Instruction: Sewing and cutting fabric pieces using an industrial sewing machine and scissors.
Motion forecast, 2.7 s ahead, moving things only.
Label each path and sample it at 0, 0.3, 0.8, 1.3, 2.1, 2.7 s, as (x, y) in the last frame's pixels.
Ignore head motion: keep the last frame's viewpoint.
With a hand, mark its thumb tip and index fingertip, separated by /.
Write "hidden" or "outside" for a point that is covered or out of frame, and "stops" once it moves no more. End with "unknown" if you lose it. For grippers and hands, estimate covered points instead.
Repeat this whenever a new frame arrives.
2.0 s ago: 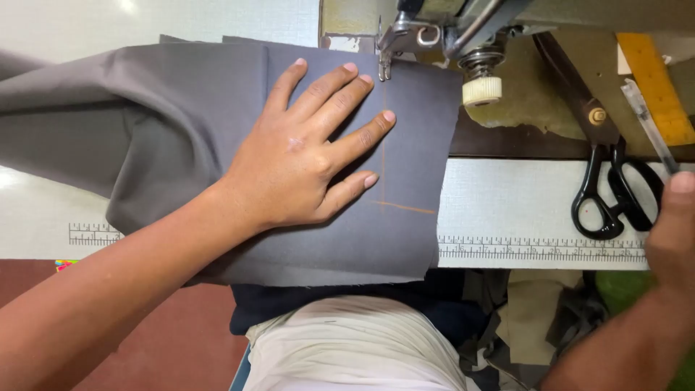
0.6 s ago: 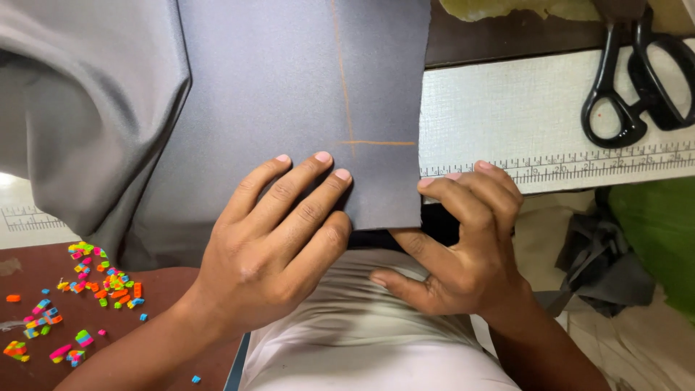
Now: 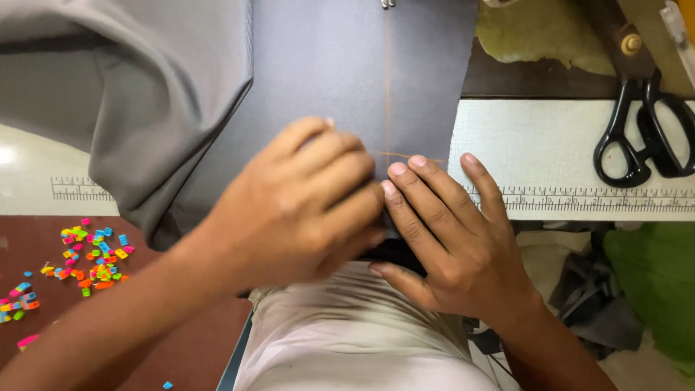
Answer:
gray fabric piece: (250, 109) (248, 111) (233, 79) (237, 53) (240, 49) (228, 39)
left hand: (393, 209)/(363, 193) (370, 104)/(360, 51) (374, 68)/outside (378, 33)/outside (378, 68)/outside (387, 61)/outside
right hand: (366, 263)/(387, 187) (357, 270)/(380, 183) (354, 238)/(385, 153) (358, 209)/(387, 129) (354, 183)/(385, 92) (353, 176)/(382, 70)

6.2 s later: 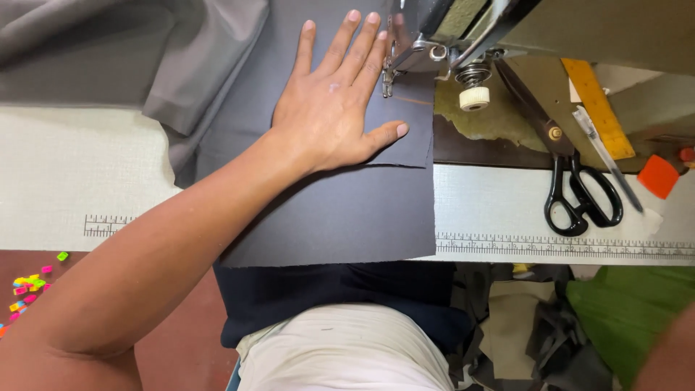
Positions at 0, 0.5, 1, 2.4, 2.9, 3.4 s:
gray fabric piece: (255, 109) (259, 120) (158, 188) (120, 193) (129, 210) hidden
large black-handled tailor scissors: (561, 150) (561, 150) (561, 150) (572, 151) (588, 150) (542, 199)
left hand: (407, 127)/(383, 34) (406, 130)/(381, 37) (302, 246)/(289, 161) (264, 166)/(234, 131) (159, 155)/(74, 138) unknown

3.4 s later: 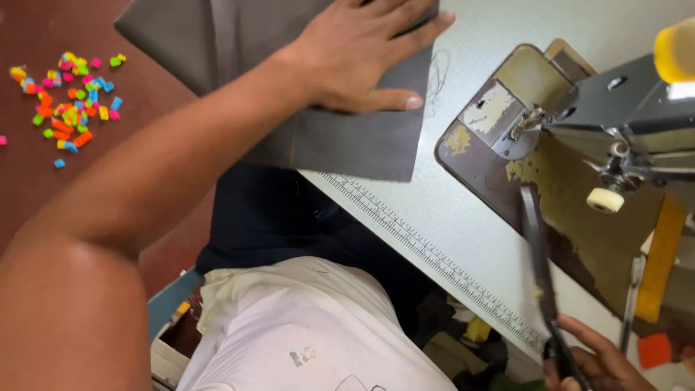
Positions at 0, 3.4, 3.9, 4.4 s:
gray fabric piece: hidden (291, 94) (280, 103) (282, 114)
small black thread snips: hidden hidden (445, 231) (388, 202)

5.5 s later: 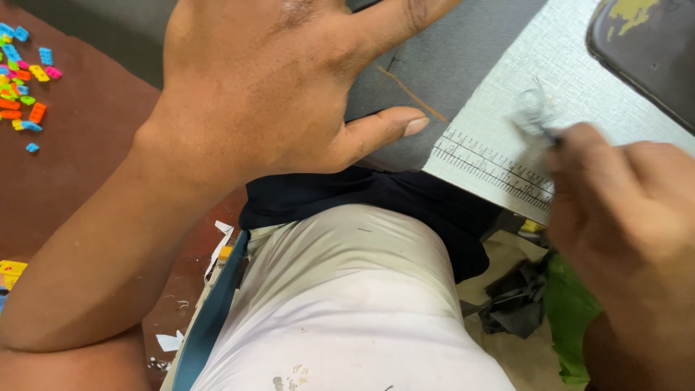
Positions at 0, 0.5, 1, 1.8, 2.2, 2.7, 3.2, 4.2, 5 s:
gray fabric piece: (293, 60) (322, 63) (331, 65) (336, 68) (338, 64) (333, 62) (332, 57) (310, 56) (280, 42)
large black-handled tailor scissors: hidden (684, 188) (652, 240) (535, 224) (546, 225) (532, 220) (525, 218) (511, 220) (478, 245)
left hand: (423, 119)/outside (418, 150)/outside (410, 152)/outside (406, 158)/outside (407, 152)/outside (410, 157)/outside (409, 160)/outside (416, 159)/outside (424, 155)/outside
right hand: (569, 144)/(563, 142) outside (639, 335)/(675, 328) (545, 327)/(601, 290) (547, 316)/(596, 289) (521, 317)/(596, 278) (514, 307)/(592, 283) (504, 307)/(587, 302) (427, 321)/(512, 320)

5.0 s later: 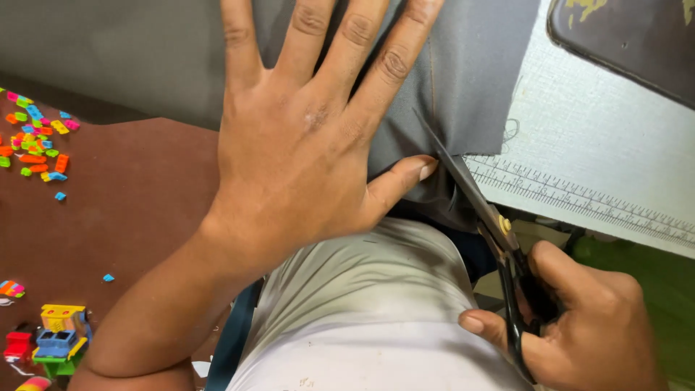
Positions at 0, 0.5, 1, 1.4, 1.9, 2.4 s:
gray fabric piece: (293, 81) (313, 99) (313, 88) (334, 85) (385, 58) (406, 41)
large black-handled tailor scissors: (503, 239) (498, 245) (497, 228) (496, 226) (487, 193) (475, 162)
left hand: (438, 162)/outside (443, 166)/(421, 14) (443, 179)/(425, 11) (412, 110)/outside (439, 100)/outside (455, 99)/outside
right hand: (463, 320)/(548, 310) (459, 321)/(524, 321) (447, 307)/(528, 306) (464, 306)/(537, 312) (444, 279)/(523, 269) (426, 249)/(515, 233)

